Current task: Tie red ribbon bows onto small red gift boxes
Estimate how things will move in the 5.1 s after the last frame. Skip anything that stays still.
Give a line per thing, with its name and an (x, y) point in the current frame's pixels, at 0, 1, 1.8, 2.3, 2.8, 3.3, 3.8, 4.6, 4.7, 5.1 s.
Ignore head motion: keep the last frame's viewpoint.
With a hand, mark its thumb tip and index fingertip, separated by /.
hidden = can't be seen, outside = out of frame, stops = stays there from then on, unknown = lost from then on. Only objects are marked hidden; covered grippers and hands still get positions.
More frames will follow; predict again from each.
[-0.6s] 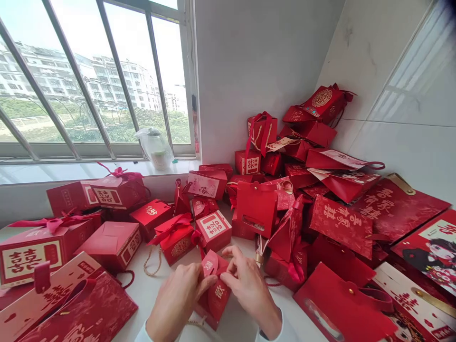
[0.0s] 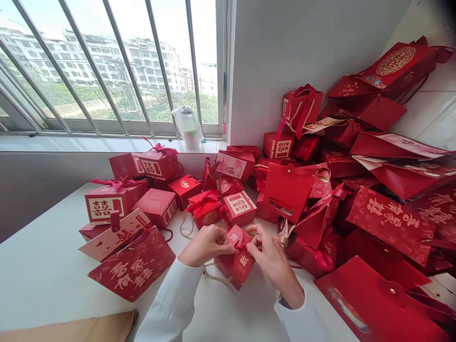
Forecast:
small red gift box: (236, 257) (249, 256) (247, 253) (239, 258) (236, 261) (238, 261) (237, 263) stops
red satin ribbon: (239, 248) (250, 246) (251, 244) (242, 247) (239, 248) (241, 249) (240, 251) (249, 243) stops
left hand: (238, 250)/(221, 252) (249, 252)/(236, 257) (248, 237)/(229, 248) (241, 245)/(229, 251) (230, 246)/(218, 254) (234, 248)/(212, 256) (231, 252)/(217, 262) (249, 247)/(245, 246) (248, 247)/(242, 248) (251, 254)/(246, 250)
right hand: (252, 245)/(246, 235) (261, 241)/(258, 230) (263, 239)/(257, 229) (254, 243)/(249, 232) (251, 243)/(247, 233) (252, 245)/(249, 234) (251, 245)/(249, 236) (251, 243)/(252, 234) (255, 245)/(255, 235) (260, 236)/(257, 222)

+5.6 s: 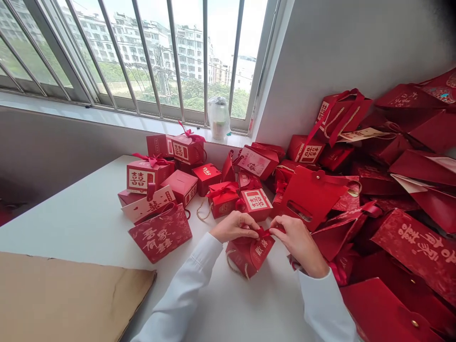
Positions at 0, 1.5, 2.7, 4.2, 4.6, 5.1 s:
red satin ribbon: (263, 234) (257, 232) (261, 236) (261, 238) (262, 242) (274, 235)
left hand: (261, 239)/(260, 234) (260, 227)/(260, 229) (262, 234)/(263, 230) (260, 236)/(262, 227) (261, 238)/(261, 224) (261, 236)/(263, 233)
right hand: (272, 228)/(270, 231) (267, 244)/(258, 245) (264, 249)/(258, 235) (270, 233)/(267, 234) (263, 239)/(265, 245) (281, 227)/(281, 224)

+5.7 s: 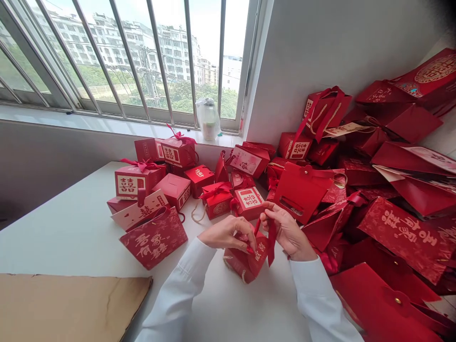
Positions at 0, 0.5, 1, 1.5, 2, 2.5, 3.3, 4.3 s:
red satin ribbon: (266, 228) (271, 232) (266, 236) (259, 236) (259, 239) (261, 236) (257, 233) (258, 231)
left hand: (256, 251)/(256, 253) (262, 241)/(257, 229) (262, 241)/(255, 227) (258, 227)/(256, 235) (254, 238)/(251, 240) (256, 235)/(257, 238) (252, 230)/(250, 235) (255, 231)/(252, 241)
right hand: (266, 210)/(265, 205) (264, 215)/(261, 210) (267, 222)/(263, 218) (263, 230)/(259, 228) (268, 235)/(260, 228) (267, 238)/(260, 228) (260, 237)/(253, 229) (264, 239)/(258, 225)

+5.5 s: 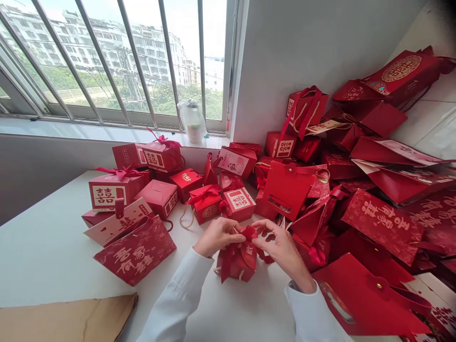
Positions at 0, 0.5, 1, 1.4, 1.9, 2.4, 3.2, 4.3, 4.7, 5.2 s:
red satin ribbon: (248, 236) (249, 240) (251, 240) (254, 235) (250, 250) (248, 239) stops
left hand: (248, 238)/(247, 238) (248, 245)/(244, 242) (248, 248)/(249, 247) (252, 249)/(250, 241) (248, 241)/(248, 235) (250, 239)/(248, 234) (247, 237)/(246, 229) (243, 243)/(244, 229) (243, 243)/(242, 229) (242, 241)/(242, 227)
right hand: (252, 238)/(250, 230) (256, 236)/(257, 238) (256, 229)/(255, 224) (256, 223)/(255, 212) (242, 231)/(248, 211) (248, 240)/(248, 224) (246, 239)/(244, 240) (248, 242)/(247, 245) (247, 241)/(246, 244) (250, 232)/(249, 234)

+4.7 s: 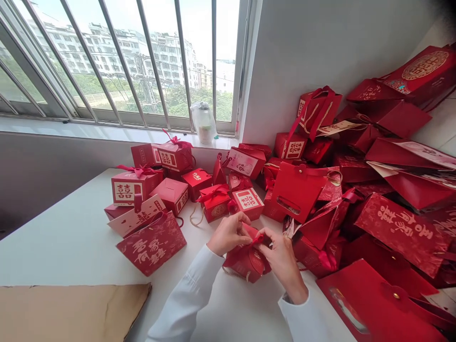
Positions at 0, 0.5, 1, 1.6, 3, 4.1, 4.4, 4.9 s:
left hand: (251, 242)/(250, 228) (250, 240)/(250, 226) (250, 235)/(247, 225) (241, 232)/(240, 223) (235, 251)/(241, 260) (233, 246)/(238, 263) (215, 262)/(227, 274) (253, 249)/(251, 250)
right hand: (255, 240)/(254, 243) (259, 231)/(257, 233) (262, 234)/(262, 227) (265, 236)/(268, 226) (263, 237)/(263, 227) (263, 234)/(261, 226) (265, 234)/(262, 227) (259, 236)/(260, 229)

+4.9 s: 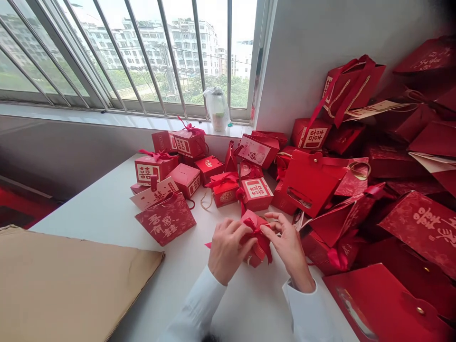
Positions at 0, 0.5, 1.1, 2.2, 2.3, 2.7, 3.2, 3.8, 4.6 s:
left hand: (253, 235)/(252, 236) (248, 239)/(252, 249) (251, 215)/(246, 227) (247, 226)/(252, 221) (248, 223)/(254, 220) (249, 223)/(254, 214) (257, 221)/(254, 228) (257, 219)/(250, 228) unknown

